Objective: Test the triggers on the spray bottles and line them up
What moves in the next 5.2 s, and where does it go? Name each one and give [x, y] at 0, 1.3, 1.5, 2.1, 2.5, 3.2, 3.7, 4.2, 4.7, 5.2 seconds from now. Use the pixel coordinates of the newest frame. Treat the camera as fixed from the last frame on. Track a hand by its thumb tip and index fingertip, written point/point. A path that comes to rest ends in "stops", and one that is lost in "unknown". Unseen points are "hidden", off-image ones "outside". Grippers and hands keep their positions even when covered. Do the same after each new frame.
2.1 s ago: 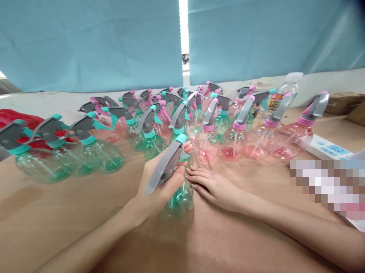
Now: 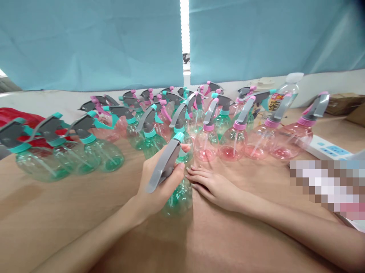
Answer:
left hand: [184, 164]/[187, 151] [184, 168]/[189, 155] [181, 168]/[186, 159] [180, 168]/[185, 163] [185, 168]/[189, 145] [188, 172]/[195, 155] [186, 170]/[189, 142] [186, 171]/[191, 151] [182, 172]/[186, 165] [184, 169]/[184, 165]

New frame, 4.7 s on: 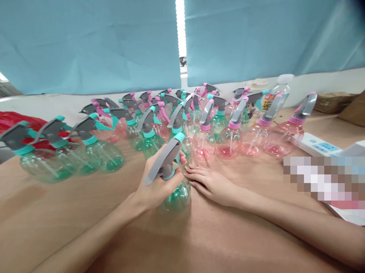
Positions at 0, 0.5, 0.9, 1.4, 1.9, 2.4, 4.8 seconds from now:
green spray bottle with grey trigger: [173, 185] [174, 183] [172, 185] [147, 192] [121, 160] [128, 150] [128, 146]
green spray bottle with grey trigger: [152, 141] [152, 141] [152, 141] [152, 141] [152, 141] [152, 141] [196, 179]
left hand: [180, 169]/[183, 162] [182, 166]/[182, 163] [186, 177]/[169, 134] [153, 187]/[148, 171] [122, 156]/[118, 145] [129, 146]/[122, 135] outside
right hand: [192, 184]/[182, 178] [192, 184]/[182, 177] [193, 184]/[183, 178] [194, 193]/[187, 188] [176, 168]/[176, 162] [148, 155]/[155, 135] [191, 196]/[196, 170]

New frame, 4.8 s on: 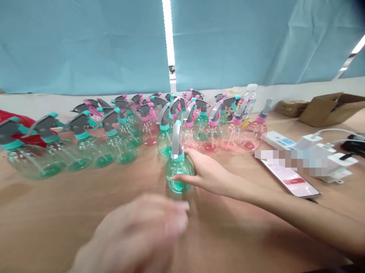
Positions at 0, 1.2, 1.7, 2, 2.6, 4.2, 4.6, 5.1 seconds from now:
left hand: [158, 239]/[170, 227] [186, 155]/[183, 139] [186, 159]/[177, 135] [185, 153]/[184, 140] [186, 155]/[185, 151] unknown
right hand: [173, 179]/[179, 160] [171, 192]/[178, 165] [170, 189]/[176, 158] [178, 196]/[179, 157] [194, 192]/[192, 168] [195, 184]/[191, 168] stops

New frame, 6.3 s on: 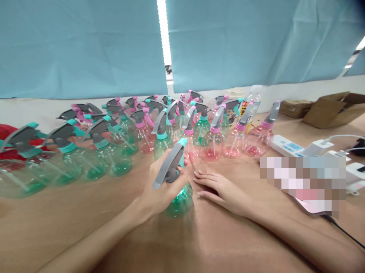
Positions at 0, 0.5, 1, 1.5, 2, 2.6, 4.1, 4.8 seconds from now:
left hand: [183, 171]/[182, 169] [185, 170]/[185, 167] [187, 168]/[186, 164] [186, 170]/[186, 165] [184, 170]/[182, 168] [184, 171]/[182, 169] [185, 171]/[187, 156] [193, 184]/[193, 158]

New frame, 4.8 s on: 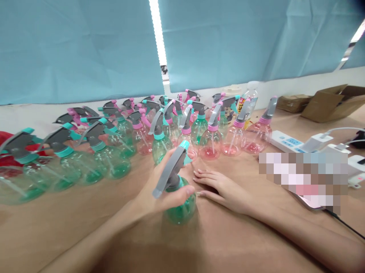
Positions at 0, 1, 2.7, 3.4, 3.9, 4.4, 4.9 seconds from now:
green spray bottle with grey trigger: [178, 194] [175, 193] [176, 194] [176, 193] [175, 196] [176, 202] [173, 203]
left hand: [191, 184]/[190, 157] [188, 178]/[194, 158] [183, 180]/[190, 164] [185, 179]/[190, 171] [185, 179]/[185, 174] [185, 176]/[187, 172] [189, 173]/[186, 155]

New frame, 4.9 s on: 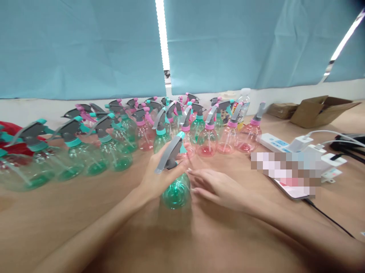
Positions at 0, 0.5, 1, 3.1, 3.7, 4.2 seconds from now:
green spray bottle with grey trigger: [174, 178] [145, 193] [118, 166] [138, 144] stops
left hand: [188, 161]/[185, 147] [167, 177]/[164, 159] [122, 205]/[127, 206] [216, 234]/[221, 232] [168, 154]/[163, 148] [172, 141]/[154, 136]
right hand: [196, 190]/[187, 175] [154, 209]/[160, 170] [134, 175]/[139, 151] [147, 205]/[159, 212] [194, 164]/[191, 173] [201, 182]/[201, 188]

